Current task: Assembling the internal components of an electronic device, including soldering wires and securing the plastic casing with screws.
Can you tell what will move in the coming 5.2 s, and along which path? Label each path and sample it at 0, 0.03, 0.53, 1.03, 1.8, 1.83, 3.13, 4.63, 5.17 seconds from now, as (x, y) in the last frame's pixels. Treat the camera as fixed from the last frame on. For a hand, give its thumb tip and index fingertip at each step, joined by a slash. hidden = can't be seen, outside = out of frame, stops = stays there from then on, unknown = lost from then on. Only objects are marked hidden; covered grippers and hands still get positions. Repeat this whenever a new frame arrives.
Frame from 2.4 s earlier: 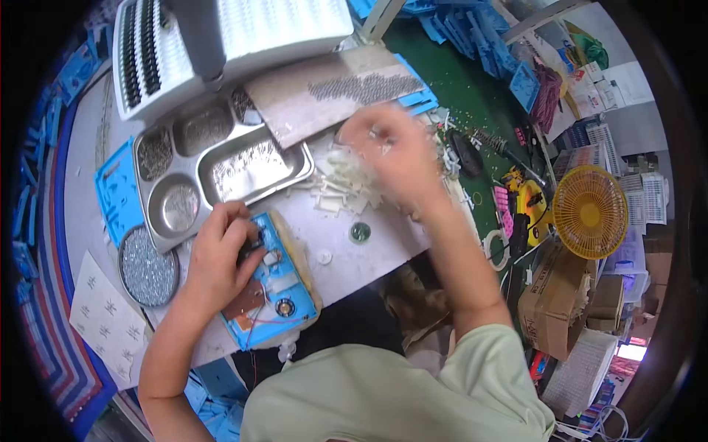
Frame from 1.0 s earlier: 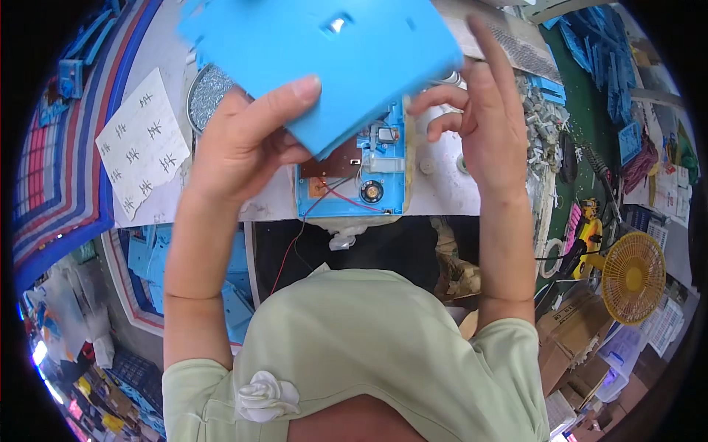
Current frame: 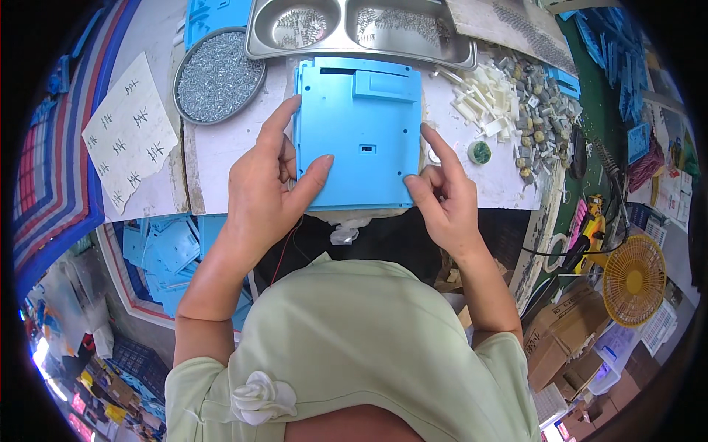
left hand: (325, 163)/(295, 101) (324, 164)/(293, 103) (306, 170)/(287, 117) (308, 186)/(293, 118) (225, 98)/(221, 79) (222, 95)/(217, 80) (293, 88)/(280, 94) (378, 58)/(379, 51) (375, 49)/(370, 42)
right hand: (404, 182)/(421, 130) (403, 181)/(421, 129) (394, 183)/(412, 128) (397, 187)/(416, 128) (394, 194)/(423, 126) (395, 194)/(422, 127) (382, 48)/(381, 41) (440, 124)/(448, 117) (412, 131)/(413, 121)

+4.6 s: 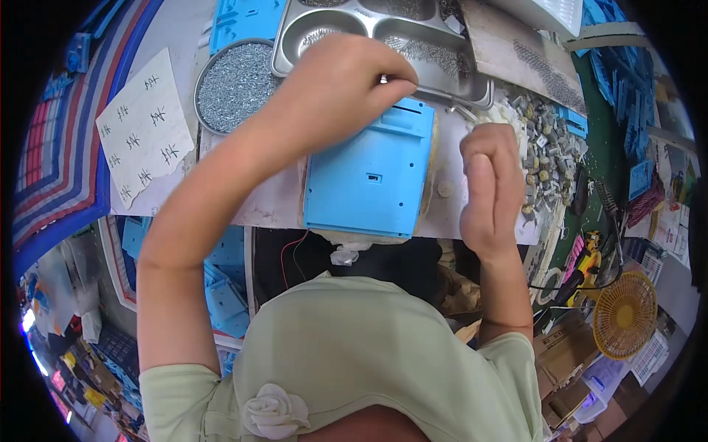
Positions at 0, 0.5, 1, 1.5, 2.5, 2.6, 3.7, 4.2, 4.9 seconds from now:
grey electric screwdriver: hidden hidden hidden hidden outside outside (552, 398) (530, 437) (516, 325)
left hand: (403, 93)/(403, 86) (399, 81)/(394, 73) (229, 101)/(226, 98) (381, 201)/(389, 197) (234, 86)/(223, 90) (235, 85)/(223, 89) (351, 183)/(364, 209) (358, 182)/(359, 206) (369, 205)/(370, 196)
right hand: (454, 165)/(462, 159) (425, 167)/(428, 159) (425, 173)/(420, 162) (450, 182)/(449, 164) unknown

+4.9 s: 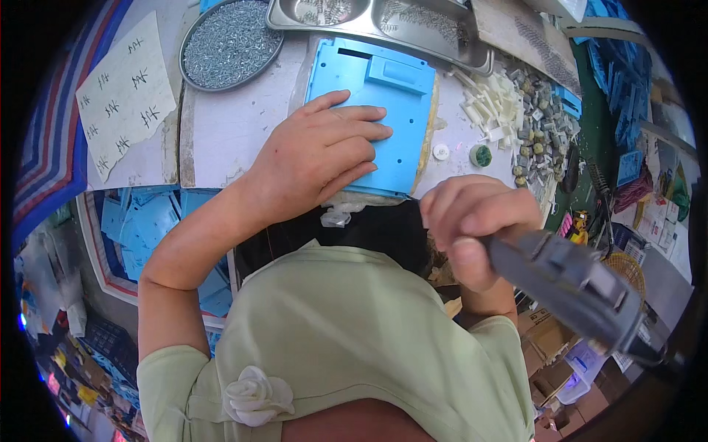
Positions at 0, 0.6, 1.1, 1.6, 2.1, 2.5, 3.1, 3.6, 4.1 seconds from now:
grey electric screwdriver: (548, 276) (529, 257) (563, 128) (554, 32) (553, 103) outside outside outside (374, 21)
left hand: (364, 163)/(366, 152) (368, 167)/(373, 154) (366, 174)/(369, 161) (368, 171)/(373, 158) (352, 154)/(347, 143) (289, 117)/(276, 119) (333, 139)/(327, 139) (311, 119)/(315, 109) (283, 95)/(275, 82)
right hand: (439, 244)/(465, 226) (411, 205)/(438, 189) (479, 113)/(505, 108) (478, 15)/(474, 9) (582, 212)/(541, 61) outside outside outside (320, 66)/(288, 3)

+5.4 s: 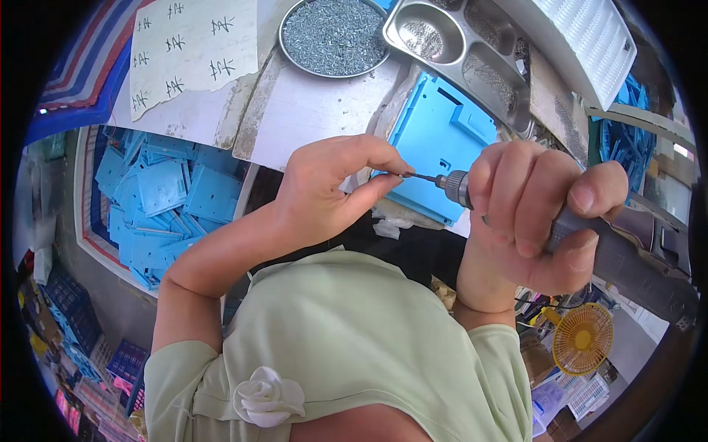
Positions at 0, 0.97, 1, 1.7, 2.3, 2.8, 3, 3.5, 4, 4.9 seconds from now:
blue plastic back cover: (438, 147) (438, 147) (438, 147) (438, 147) (239, 151) hidden hidden hidden hidden hidden
grey electric screwdriver: (586, 243) (556, 262) (578, 271) (597, 256) (664, 295) (666, 211) (670, 205) (665, 206) hidden hidden
blue device housing with circuit board: hidden hidden hidden hidden hidden hidden hidden hidden outside (438, 150)
left hand: (385, 181)/(399, 167) (357, 143)/(406, 126) (375, 151)/(420, 137) (419, 173)/(448, 165) (195, 148)/(171, 129) (178, 143)/(169, 142) unknown
right hand: (586, 258)/(584, 191) (454, 233)/(482, 206) (497, 237)/(524, 212) (546, 208)/(547, 204) (627, 259)/(630, 234) (621, 181)/(615, 157) (623, 187)/(616, 166) (625, 204)/(621, 192) (454, 224)/(455, 138) (467, 144)/(472, 159)

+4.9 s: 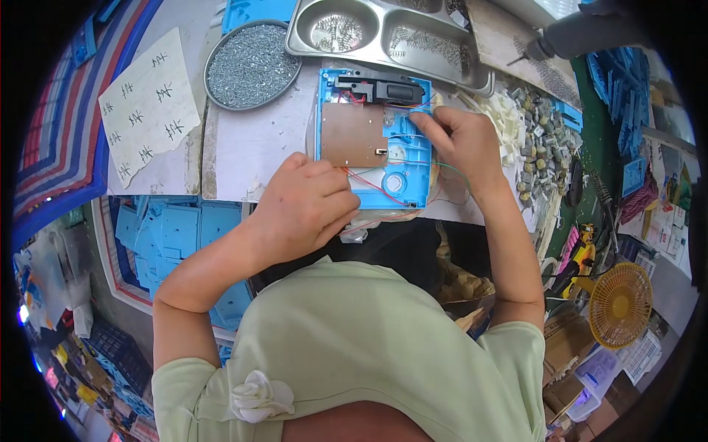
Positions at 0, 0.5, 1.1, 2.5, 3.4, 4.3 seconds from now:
left hand: (345, 215)/(350, 206) (359, 210)/(374, 192) (307, 212)/(298, 210) (319, 214)/(323, 201) (314, 212)/(320, 198) (323, 171)/(328, 155)
right hand: (418, 121)/(435, 135) (418, 235)/(425, 194) (342, 216)/(344, 190) unknown

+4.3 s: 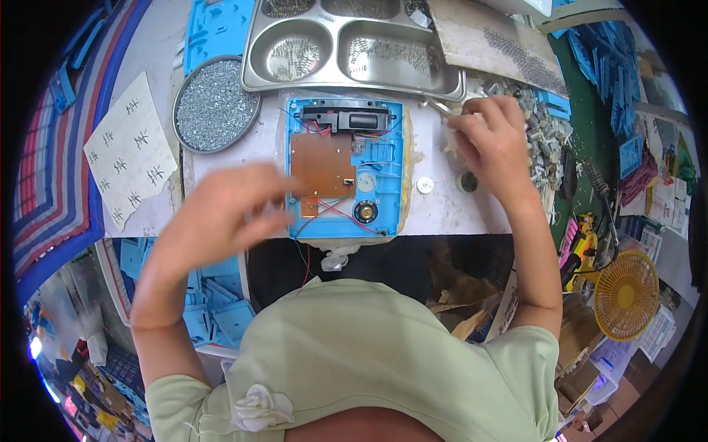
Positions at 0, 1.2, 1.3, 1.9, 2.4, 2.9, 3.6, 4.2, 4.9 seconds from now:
white plastic bracket: hidden (405, 227) (419, 229) (456, 229) (395, 187) (386, 185) (379, 182) (368, 181) hidden
left hand: (292, 206)/(294, 189) (365, 222)/(380, 221) (369, 215)/(381, 215) (377, 177)/(379, 171) (344, 166)/(341, 161) (354, 168)/(347, 165) (349, 171)/(346, 165) (347, 168)/(343, 162) (424, 179)/(420, 156)
right hand: (464, 132)/(461, 124) (405, 238)/(419, 210) (410, 240)/(420, 207) (463, 233)/(447, 208) (402, 199)/(412, 183) (394, 201)/(399, 185) (384, 198)/(391, 174) (399, 198)/(400, 181) (490, 177)/(504, 162)

